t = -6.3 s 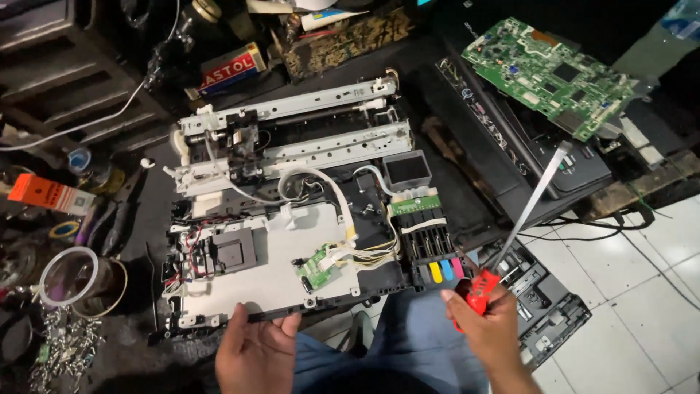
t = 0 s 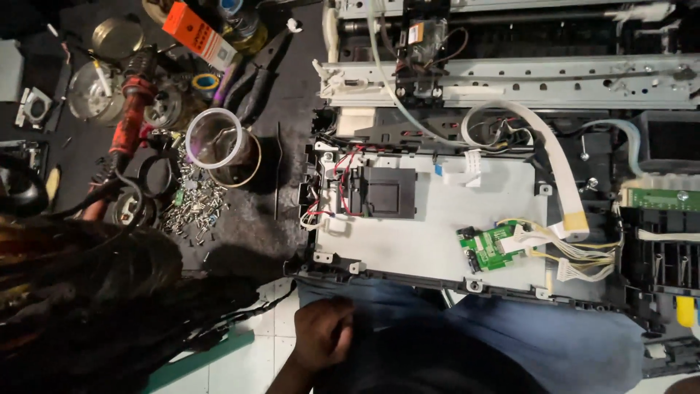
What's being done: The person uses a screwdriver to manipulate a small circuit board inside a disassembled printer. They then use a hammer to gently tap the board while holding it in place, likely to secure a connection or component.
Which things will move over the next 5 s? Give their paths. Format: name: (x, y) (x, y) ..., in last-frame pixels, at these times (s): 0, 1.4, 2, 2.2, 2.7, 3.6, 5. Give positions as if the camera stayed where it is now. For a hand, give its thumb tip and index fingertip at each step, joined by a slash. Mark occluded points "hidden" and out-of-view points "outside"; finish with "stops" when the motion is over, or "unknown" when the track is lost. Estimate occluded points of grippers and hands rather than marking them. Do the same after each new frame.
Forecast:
metal tweezers: hidden outside (673, 224) (667, 221) (663, 220) (681, 244) (647, 227)
left hand: (348, 326)/(354, 308) (346, 315)/(350, 306) (343, 318)/(350, 308) (340, 320)/(345, 307) (333, 324)/(338, 307) (340, 321)/(346, 320) (349, 317)/(356, 305)

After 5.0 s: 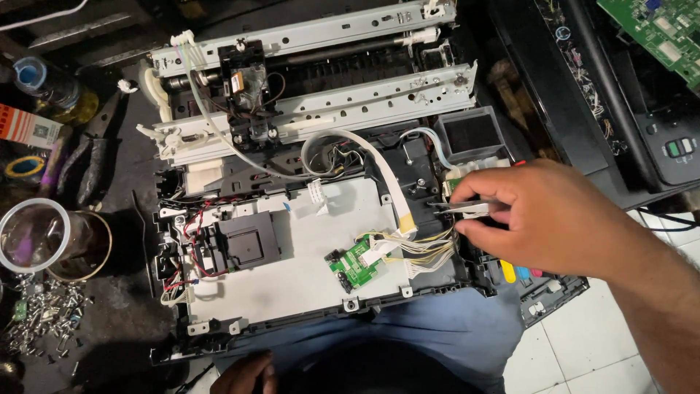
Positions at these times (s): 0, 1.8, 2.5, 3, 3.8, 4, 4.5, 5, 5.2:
left hand: (268, 367)/(272, 351) (272, 370)/(278, 360) outside/(325, 391) outside outside outside outside outside outside
right hand: (465, 229)/(461, 217) (526, 178)/(525, 153) (593, 213)/(610, 196) (494, 59)/(509, 35) (518, 78)/(499, 75) (499, 87)/(491, 76) (531, 93)/(505, 86) (488, 91)/(493, 72) (489, 79)/(505, 43)

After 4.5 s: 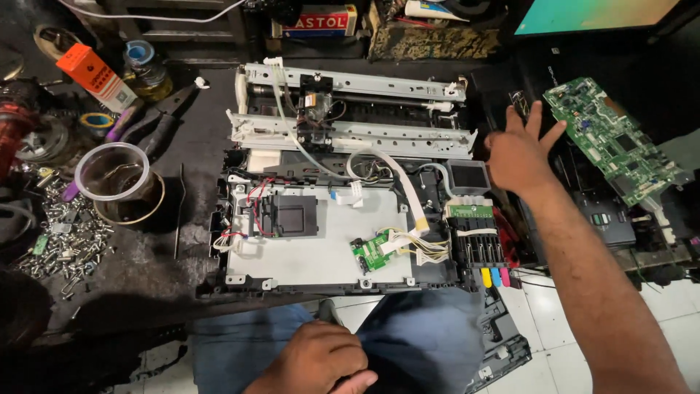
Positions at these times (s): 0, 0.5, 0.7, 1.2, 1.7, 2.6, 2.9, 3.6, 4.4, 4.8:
wooden-handled brush: hidden (495, 166) (503, 164) (577, 156) (603, 322) (416, 302) (426, 296) (404, 296) (415, 295) (413, 288)
small green circuit board: (373, 252) (373, 252) (373, 252) (373, 252) (372, 249) (356, 250) stops
left hand: (380, 369)/(351, 374) (388, 374)/(360, 378) (389, 375)/(361, 377) (382, 277)/(367, 245) (377, 268)/(360, 242) (334, 273)/(338, 216) (343, 273)/(335, 219) stops
right hand: (505, 163)/(486, 156) (477, 153)/(482, 142) (483, 142)/(494, 123) (559, 160)/(598, 134) (640, 280)/(615, 263) (395, 308)/(395, 271) (406, 304)/(404, 270) (400, 295)/(392, 280) (414, 296)/(400, 288) (408, 293)/(393, 287)

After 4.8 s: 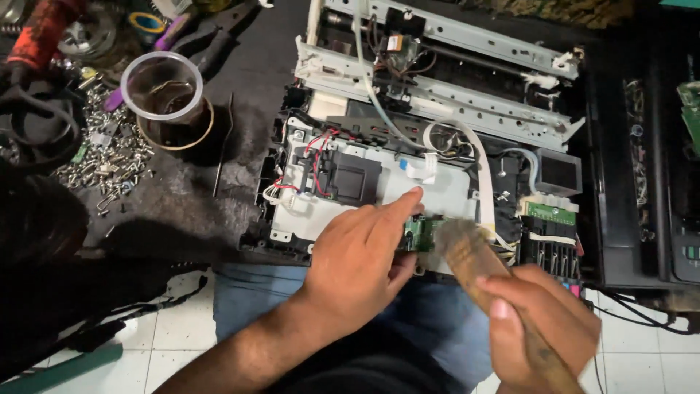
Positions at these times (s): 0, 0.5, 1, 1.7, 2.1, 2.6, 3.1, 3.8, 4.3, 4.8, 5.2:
wooden-handled brush: (498, 295) (478, 297) (492, 290) (475, 296) (479, 302) (502, 290) (482, 303) (494, 294) (474, 295) (492, 300) (485, 290)
left hand: (403, 252)/(417, 194) (405, 254)/(411, 189) (399, 254)/(407, 186) (408, 252)/(404, 187) (406, 261)/(407, 188) (407, 251)/(408, 189) (400, 257)/(409, 192) (404, 256)/(407, 192) (399, 256)/(406, 193) (411, 255)/(410, 197) (409, 254)/(411, 197)
right hand: (491, 300)/(467, 287) (471, 288)/(464, 272) (475, 274)/(477, 268) (450, 293)/(462, 263) (465, 293)/(465, 264) (484, 286)/(487, 261) (476, 301)/(471, 273) (472, 282)/(475, 254) (454, 293)/(458, 265) (471, 306)/(465, 297) (464, 293)/(461, 296)

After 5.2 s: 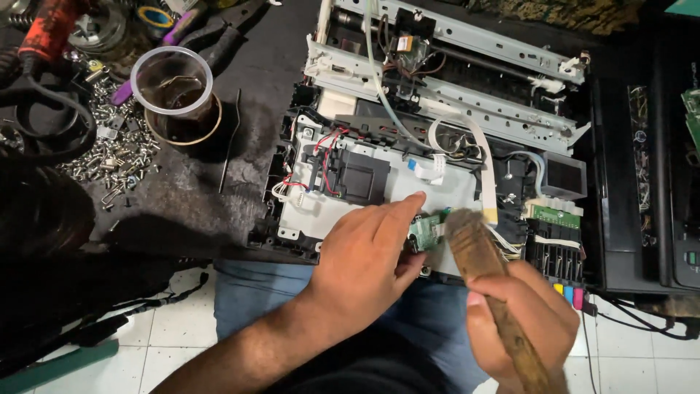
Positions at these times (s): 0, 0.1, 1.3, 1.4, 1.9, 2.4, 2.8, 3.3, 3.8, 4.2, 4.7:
wooden-handled brush: (492, 290) (483, 305) (507, 300) (488, 288) (497, 298) (494, 309) (537, 303) (571, 324) (522, 320) (527, 324) (496, 319)
small green circuit board: (429, 231) (430, 227) (427, 234) (427, 233) (427, 233) (433, 233) (443, 234) (459, 240) (446, 242) (442, 243) (431, 239)
left hand: (415, 253)/(418, 196) (412, 253)/(418, 196) (412, 254)/(426, 195) (412, 253)/(425, 195) (417, 253)/(424, 199) (414, 254)/(427, 200) (428, 258)/(435, 215) (457, 244)/(441, 239) (441, 236)/(438, 226) (437, 242)/(438, 223) (427, 252)/(444, 218)
right hand: (472, 292)/(468, 295) (468, 302)/(462, 306) (479, 301)/(477, 292) (473, 293)/(470, 292) (479, 296)/(471, 295) (482, 306)/(475, 312) (506, 322)/(525, 298) (609, 366)/(581, 313) (524, 326)/(524, 281) (527, 316)/(528, 275) (499, 321)/(505, 291)

